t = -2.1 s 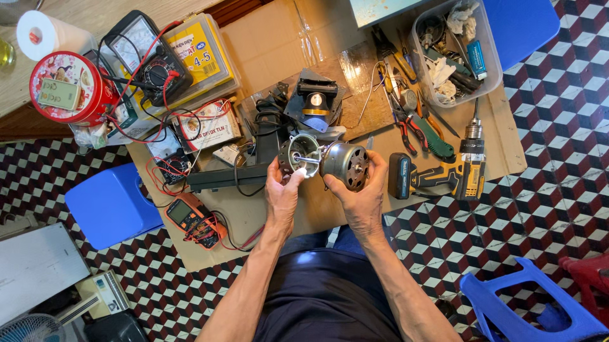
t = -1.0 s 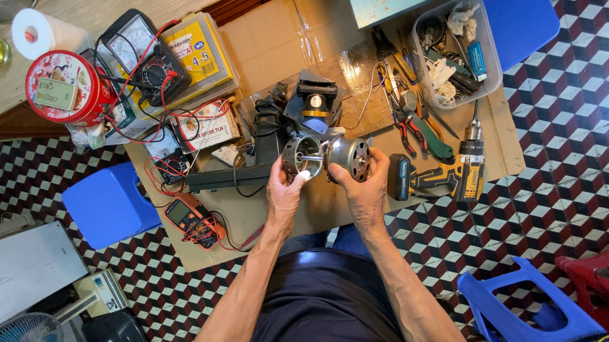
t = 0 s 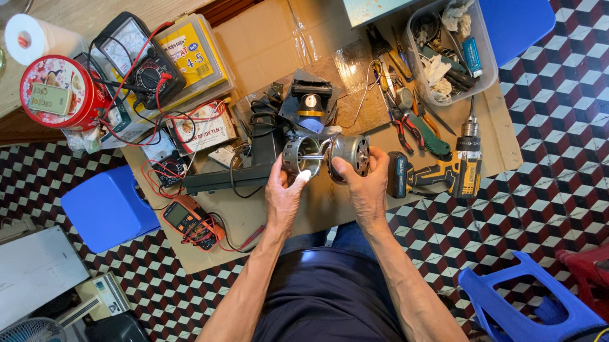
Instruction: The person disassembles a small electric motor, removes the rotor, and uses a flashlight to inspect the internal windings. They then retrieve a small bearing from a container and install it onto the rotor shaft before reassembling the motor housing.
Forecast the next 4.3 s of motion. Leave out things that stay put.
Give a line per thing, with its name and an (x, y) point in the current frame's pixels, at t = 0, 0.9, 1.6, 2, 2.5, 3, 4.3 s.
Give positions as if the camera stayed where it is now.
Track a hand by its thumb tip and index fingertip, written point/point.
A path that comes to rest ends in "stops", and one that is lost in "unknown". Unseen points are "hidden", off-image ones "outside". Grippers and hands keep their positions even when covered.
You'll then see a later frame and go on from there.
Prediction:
silver motor end cover with shaft: (302, 156) (303, 155) (321, 166) (317, 158) stops
vented metal motor housing: (349, 156) (356, 162) (369, 157) (361, 146) (360, 142) (363, 141) (348, 152)
left hand: (308, 173)/(288, 150) (305, 166)/(291, 154) (301, 149)/(315, 146) (292, 136)/(317, 138) (293, 144)/(312, 143) (299, 146)/(314, 144) (296, 151)/(318, 142)
right hand: (337, 161)/(365, 147) (358, 153)/(357, 151) (362, 175)/(375, 136) (361, 174)/(363, 120) (358, 166)/(362, 118) (358, 160)/(365, 121) (351, 181)/(348, 129)

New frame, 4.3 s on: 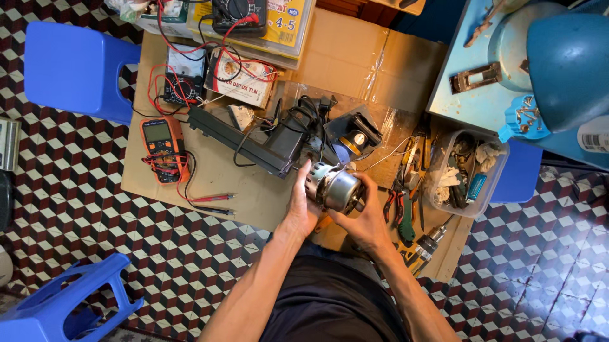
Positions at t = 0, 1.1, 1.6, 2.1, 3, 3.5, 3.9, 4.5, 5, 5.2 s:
silver motor end cover with shaft: (321, 180) (312, 183) (308, 183) (312, 182) (324, 178) stops
vented metal motor housing: (344, 191) (312, 207) (309, 206) (319, 204) (340, 192) stops
left hand: (305, 160)/(326, 165) (298, 166)/(320, 176) (292, 172)/(314, 177) (303, 175)/(320, 178) (312, 165)/(327, 169) (311, 170)/(327, 172) (311, 162)/(328, 168) (311, 167)/(327, 168) (319, 165)/(331, 169) (318, 166)/(330, 166)
right hand: (330, 215)/(356, 174) (323, 165)/(321, 169) (326, 158)/(324, 162) (341, 168)/(338, 170) (328, 200)/(353, 182) (332, 207)/(351, 186) (327, 214)/(352, 186) (329, 211)/(353, 185) (333, 205)/(349, 186) (337, 203)/(347, 186)

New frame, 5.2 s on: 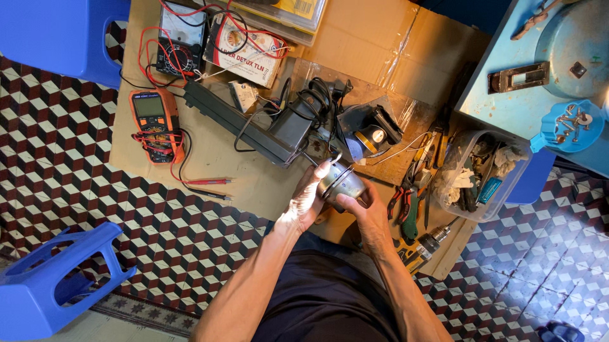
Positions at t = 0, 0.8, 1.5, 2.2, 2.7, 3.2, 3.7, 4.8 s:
silver motor end cover with shaft: (333, 175) (331, 178) (332, 176) (318, 170) (316, 169) (311, 169) (311, 169) (312, 174)
vented metal motor housing: (348, 188) (347, 191) (347, 190) (327, 191) (324, 191) (317, 189) (315, 189) (319, 193)
black and gold headlamp flashlight: (377, 133) (377, 133) (377, 133) (374, 132) (429, 141) (462, 185) (484, 189) (474, 208)
left hand: (326, 159)/(337, 157) (330, 169)/(334, 156) (324, 169)/(334, 159) (302, 164)/(327, 168) (301, 163)/(326, 168) (299, 161)/(318, 165) (299, 158)/(317, 163) (303, 164)/(319, 167)
right hand: (342, 198)/(353, 179) (337, 201)/(349, 180) (335, 201)/(352, 179) (374, 124)/(392, 107) (455, 129)/(430, 127) (480, 166)/(471, 165) (508, 172)/(498, 163) (456, 192)/(489, 197)

